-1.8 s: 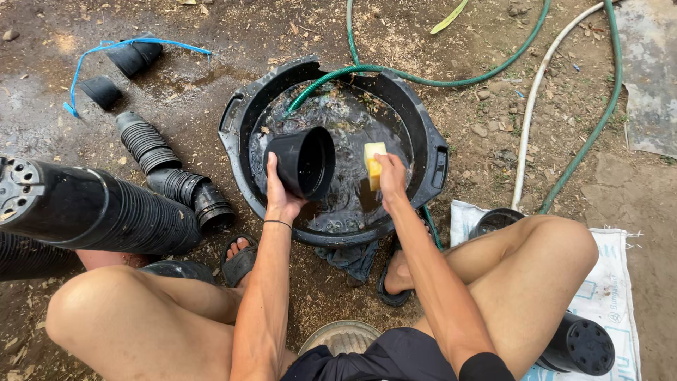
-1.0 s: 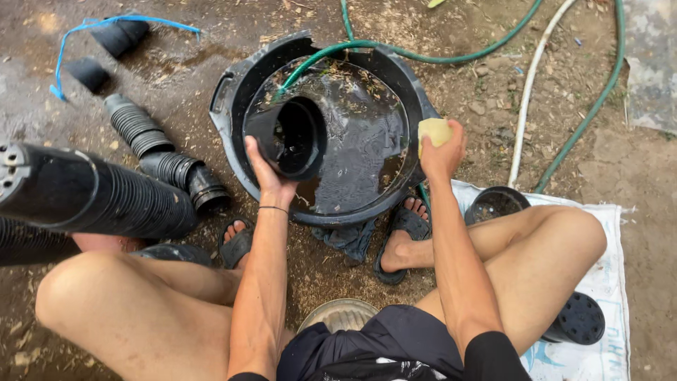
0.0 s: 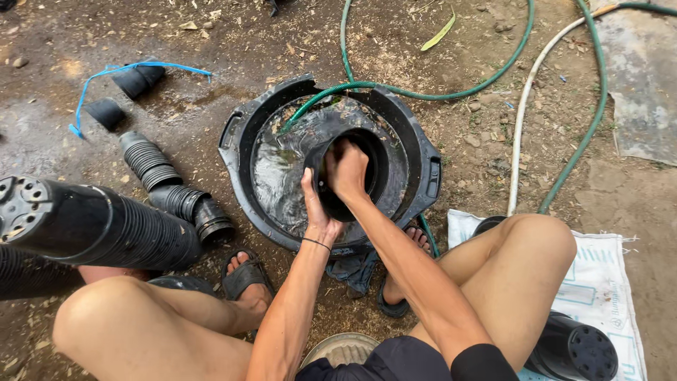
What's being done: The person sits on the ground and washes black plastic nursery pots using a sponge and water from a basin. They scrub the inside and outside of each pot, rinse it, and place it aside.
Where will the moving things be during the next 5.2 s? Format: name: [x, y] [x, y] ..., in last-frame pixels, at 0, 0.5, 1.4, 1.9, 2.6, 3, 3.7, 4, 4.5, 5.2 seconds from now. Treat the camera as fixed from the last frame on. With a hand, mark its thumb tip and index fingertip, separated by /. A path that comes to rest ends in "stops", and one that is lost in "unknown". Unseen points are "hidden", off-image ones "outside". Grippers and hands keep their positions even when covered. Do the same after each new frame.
black plastic nursery pot: [347, 169] [337, 173] [352, 188] [348, 185] [332, 176] [334, 181] [321, 177] [323, 179] [346, 186] [339, 183]
yellow sponge: [334, 157] [312, 170] [324, 191] [318, 189] [308, 211] [345, 216] [335, 223] [338, 205] [325, 196] [316, 202]
left hand: [304, 169]/[333, 159] [293, 178]/[324, 165] [303, 183]/[330, 175] [304, 189]/[336, 184] [290, 189]/[325, 184] [291, 177]/[318, 169] [284, 170]/[309, 165] [287, 173]/[316, 167] [303, 173]/[328, 168] [295, 190]/[330, 181]
right hand: [332, 150]/[338, 150] [315, 156]/[318, 152] [327, 174]/[319, 178] [319, 180]/[328, 176] [302, 205]/[298, 194] [360, 218]/[356, 217] [335, 220]/[330, 212] [347, 211]/[339, 206] [327, 206]/[322, 197] [324, 213]/[315, 207]

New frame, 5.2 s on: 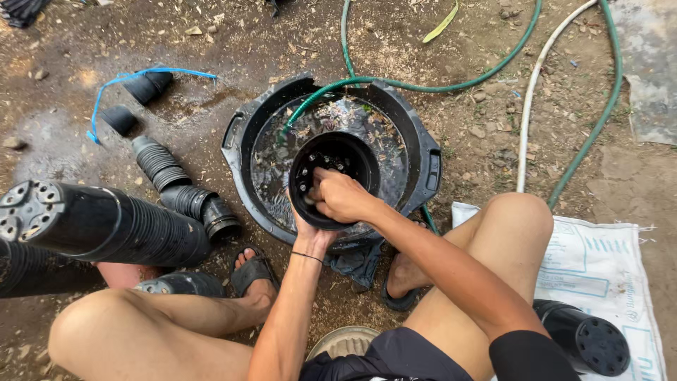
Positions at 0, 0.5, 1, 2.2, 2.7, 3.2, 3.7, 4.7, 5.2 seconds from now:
black plastic nursery pot: [334, 178] [337, 184] [333, 192] [335, 189] [300, 182] [292, 182] [331, 204] [322, 198] [345, 196]
yellow sponge: [311, 197] [308, 180] [312, 201] hidden [354, 176] [357, 205] [444, 132] [434, 165] [436, 166]
left hand: [292, 186]/[326, 176] [305, 187]/[326, 175] [304, 194]/[324, 186] [301, 181]/[321, 172] [260, 182]/[283, 167] [269, 178]/[286, 173] [343, 201]/[300, 182] [341, 206]/[301, 180] [349, 219]/[332, 173]
right hand: [319, 207]/[311, 202] [314, 165]/[318, 163] [320, 215]/[308, 204] [327, 206]/[326, 189] [368, 157]/[349, 167] [358, 218]/[363, 207] [434, 141]/[455, 129] [438, 153]/[455, 154] [349, 173]/[372, 165]

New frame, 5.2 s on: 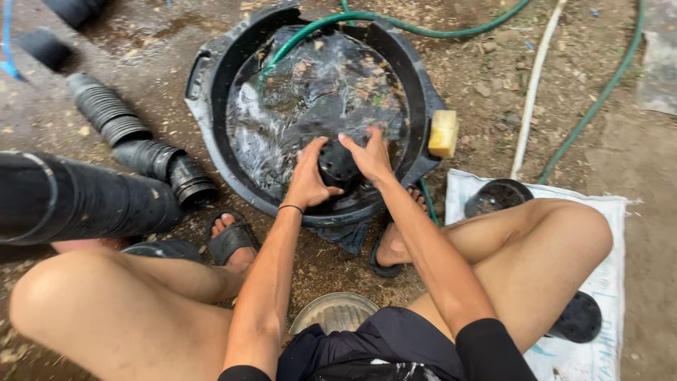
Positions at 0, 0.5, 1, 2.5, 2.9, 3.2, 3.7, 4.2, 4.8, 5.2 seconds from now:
black plastic nursery pot: [338, 165] [326, 162] [325, 149] [309, 140] [329, 133] [358, 102] [326, 122] [310, 155] [297, 158] [302, 170]
left hand: [342, 192]/[324, 137] [321, 160]/[302, 148] [324, 141]/[293, 135] [291, 163]/[299, 133] [304, 167]/[301, 141] [298, 163]/[296, 171] [303, 145]/[288, 132] [315, 185]/[270, 136] [304, 189]/[278, 146] [310, 188]/[275, 142]
right hand: [343, 138]/[370, 128] [324, 149]/[361, 146] [328, 146]/[369, 152] [333, 160]/[352, 146] [359, 144]/[359, 130] [368, 120]/[361, 141] [333, 149]/[328, 161] [345, 148]/[355, 145] [330, 169]/[336, 150] [342, 157]/[349, 144]

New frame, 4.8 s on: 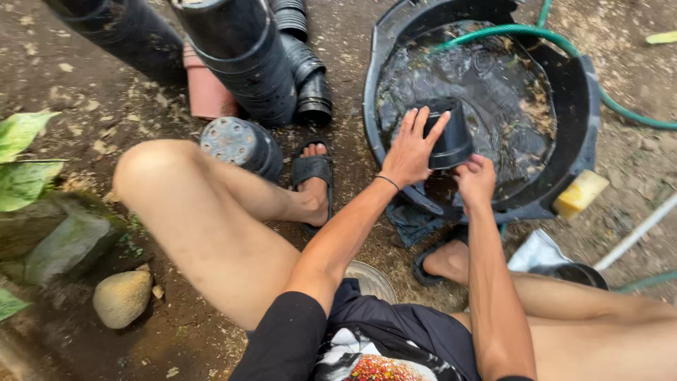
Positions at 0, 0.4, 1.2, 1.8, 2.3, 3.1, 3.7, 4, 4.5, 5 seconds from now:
black plastic nursery pot: [439, 134] [437, 147] [440, 111] [422, 98] [419, 105] [431, 107] [449, 109] [480, 120] [468, 137] [460, 119]
small scrub brush: hidden hidden hidden hidden hidden hidden [462, 107] [458, 126] hidden hidden
left hand: [427, 164]/[446, 113] [430, 167]/[434, 109] [439, 136]/[414, 85] [426, 124]/[387, 89] [420, 128]/[377, 100] [423, 119]/[392, 94] [456, 124]/[412, 95] [467, 138]/[426, 110] [460, 146]/[438, 100] [435, 102]/[439, 83]
right hand: [457, 161]/[471, 148] [476, 158]/[488, 150] [423, 123]/[434, 121] [436, 136]/[446, 122] [436, 94]/[443, 66] [470, 91]/[496, 85] [469, 115]/[472, 116] [451, 122]/[464, 121] [442, 134]/[453, 139] [444, 146]/[455, 134]

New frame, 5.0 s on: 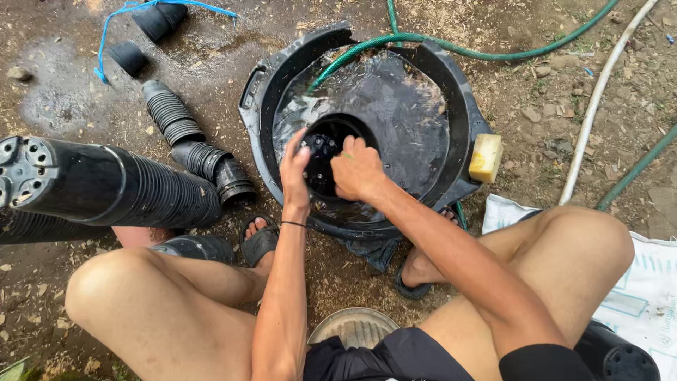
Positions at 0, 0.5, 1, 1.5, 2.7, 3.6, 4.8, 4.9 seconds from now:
black plastic nursery pot: [337, 153] [350, 157] [352, 165] [330, 177] [336, 176] [345, 140] [362, 154] [352, 159]
small scrub brush: hidden hidden hidden [343, 181] [355, 166] hidden hidden hidden
left hand: [304, 153]/[304, 133] [339, 158]/[321, 131] [341, 177]/[326, 134] [291, 186]/[303, 145] [311, 170]/[301, 146] [280, 168]/[296, 159] [333, 169]/[348, 163] [318, 173]/[344, 160]
right hand: [341, 179]/[347, 164] [343, 194]/[346, 175] [332, 189]/[341, 177] [332, 208]/[350, 189] [368, 180]/[361, 150] [372, 139]/[389, 129] [362, 181]/[362, 170] [354, 187]/[358, 182]

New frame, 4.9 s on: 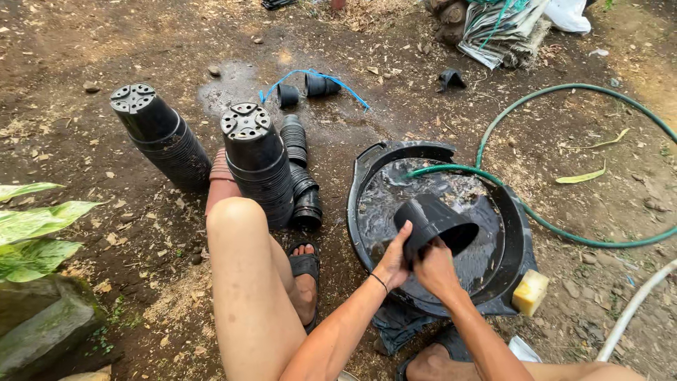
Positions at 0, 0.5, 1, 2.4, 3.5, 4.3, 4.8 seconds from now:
black plastic nursery pot: [434, 229] [429, 233] [426, 231] [407, 225] [411, 232] [402, 236] [451, 232]
small scrub brush: hidden hidden hidden [402, 253] [400, 252] [446, 242] [472, 242]
left hand: [406, 225]/[425, 228] [413, 224]/[423, 229] [398, 218]/[418, 222] [381, 213]/[401, 212] [390, 217]/[407, 219] [376, 227]/[409, 231] [390, 240]/[393, 243]
right hand: [417, 254]/[420, 253] [411, 252]/[412, 241] [414, 243]/[419, 235] [400, 265]/[403, 249] [401, 260]/[404, 248] [423, 250]/[443, 235] [471, 256]/[491, 229]

